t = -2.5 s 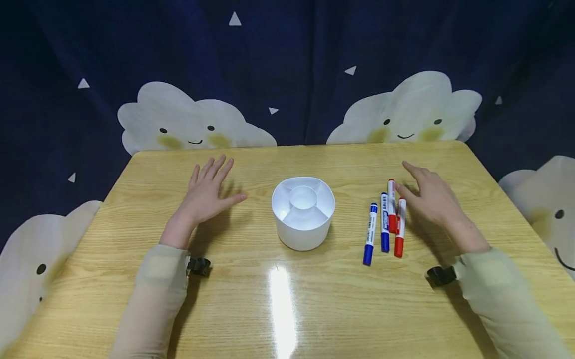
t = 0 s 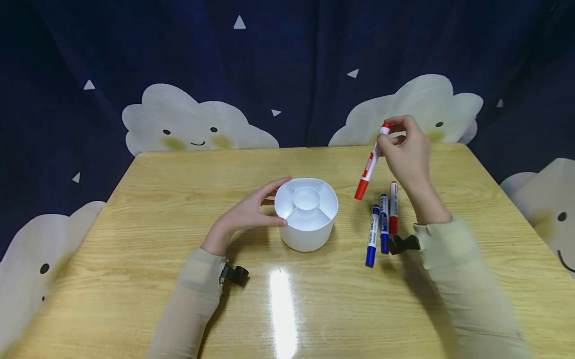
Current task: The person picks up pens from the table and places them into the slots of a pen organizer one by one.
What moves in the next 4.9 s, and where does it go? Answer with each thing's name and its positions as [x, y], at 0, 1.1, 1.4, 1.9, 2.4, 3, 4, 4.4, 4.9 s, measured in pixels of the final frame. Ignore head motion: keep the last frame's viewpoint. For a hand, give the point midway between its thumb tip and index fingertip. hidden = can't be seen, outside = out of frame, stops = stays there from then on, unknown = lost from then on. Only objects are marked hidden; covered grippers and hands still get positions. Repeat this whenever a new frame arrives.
red marker pen: [372, 162] [329, 153] [325, 162] [319, 177] stops
red marker pen: [394, 207] [394, 207] [394, 207] [394, 207] [394, 207] [394, 207] [392, 210] [392, 210] [394, 196]
right hand: [385, 129] [347, 124] [338, 137] [326, 158] [322, 169] [366, 157] [393, 185] [393, 186] [399, 171]

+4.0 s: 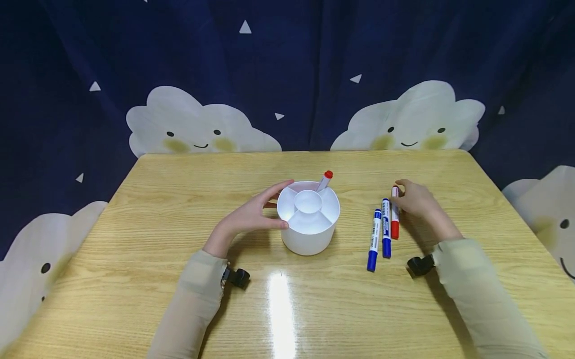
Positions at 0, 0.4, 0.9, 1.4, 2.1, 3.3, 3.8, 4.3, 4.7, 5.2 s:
red marker pen: [395, 213] [396, 213] [399, 199] [389, 189] [377, 181] [339, 190] [335, 199] [332, 202] [329, 200] [328, 198]
right hand: [395, 189] [395, 190] [401, 175] [398, 165] [391, 156] [352, 168] [341, 183] [337, 185] [335, 183] [367, 181]

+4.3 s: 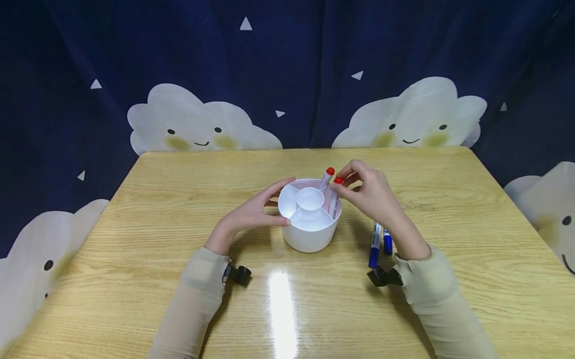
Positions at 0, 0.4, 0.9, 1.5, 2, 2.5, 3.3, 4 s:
blue marker pen: [387, 237] [387, 237] [387, 237] [387, 237] [384, 226] [390, 212] [378, 182] [340, 162]
right hand: [338, 183] [336, 181] [368, 179] [388, 199] [384, 199] [393, 183] [391, 150] [354, 131]

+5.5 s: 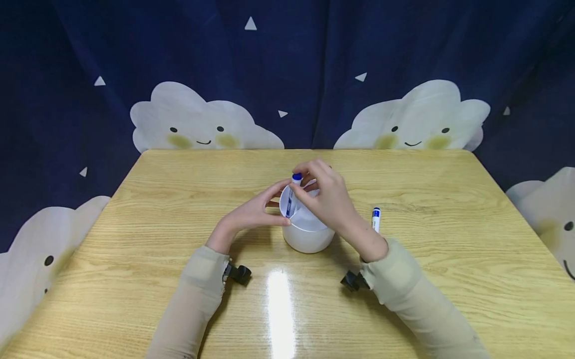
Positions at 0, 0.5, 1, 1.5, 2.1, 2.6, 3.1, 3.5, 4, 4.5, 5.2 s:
blue marker pen: [376, 221] [376, 221] [376, 221] [376, 221] [376, 221] [376, 221] [376, 239] [377, 234] [377, 214] [364, 193] [327, 181]
right hand: [295, 179] [293, 188] [305, 184] [348, 174] [374, 185] [374, 209] [374, 215] [377, 209] [380, 186] [377, 167] [352, 157]

